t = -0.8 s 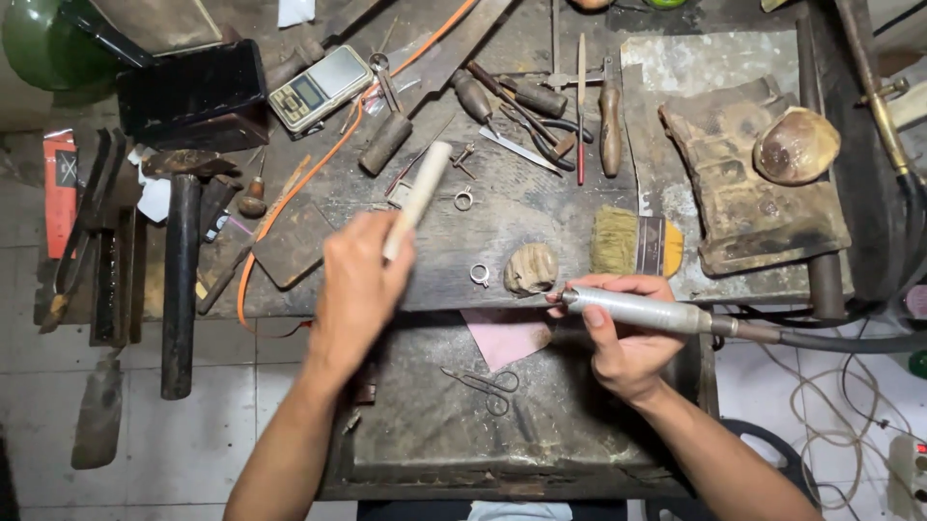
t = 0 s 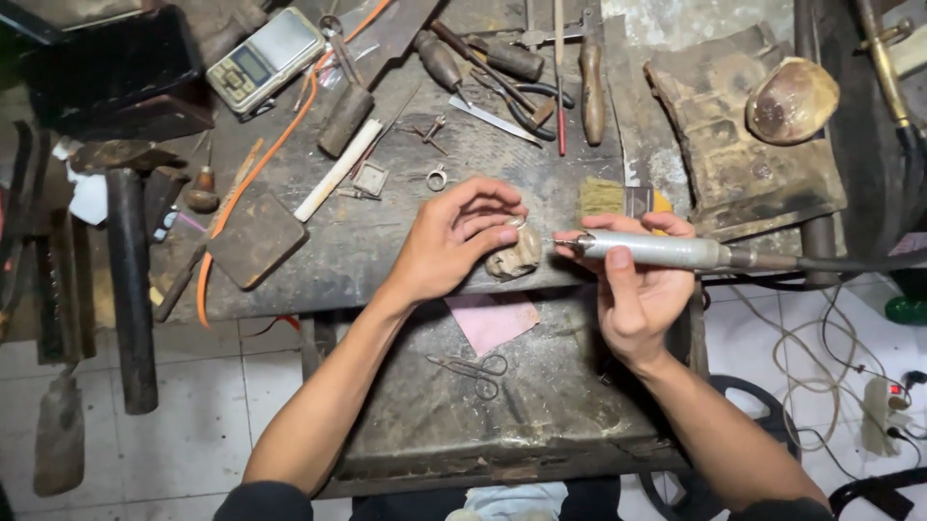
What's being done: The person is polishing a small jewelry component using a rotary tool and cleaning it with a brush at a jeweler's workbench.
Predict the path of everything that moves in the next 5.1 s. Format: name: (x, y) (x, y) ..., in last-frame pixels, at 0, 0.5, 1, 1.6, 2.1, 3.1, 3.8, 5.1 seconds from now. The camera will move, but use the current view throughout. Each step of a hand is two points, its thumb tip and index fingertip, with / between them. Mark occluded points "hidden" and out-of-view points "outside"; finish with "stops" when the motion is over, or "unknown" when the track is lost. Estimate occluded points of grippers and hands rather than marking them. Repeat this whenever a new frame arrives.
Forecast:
silver rotary tool handpiece: (649, 250) (630, 235) (625, 237) (637, 230) (630, 224) (624, 235) stops
left hand: (519, 233)/(519, 192) (512, 228)/(519, 218) (512, 231)/(518, 220) (514, 234)/(519, 212) (514, 230)/(517, 220) stops
right hand: (622, 244)/(649, 219) (602, 231)/(616, 208) (589, 229)/(598, 216) (610, 222)/(642, 204) (588, 220)/(608, 198) (581, 223)/(602, 212) (578, 220)/(599, 209) (559, 218)/(590, 208)

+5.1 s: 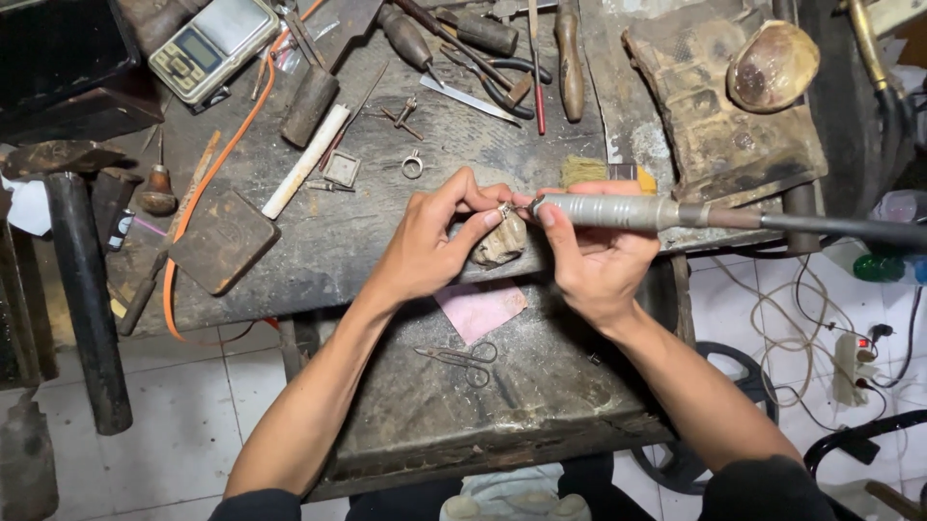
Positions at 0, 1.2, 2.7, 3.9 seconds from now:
silver rotary tool handpiece: (608, 211) (600, 209) (637, 193) (610, 200)
right hand: (543, 200)/(574, 187) (534, 204)/(560, 194) (597, 195)/(630, 165) (557, 190)/(569, 179)

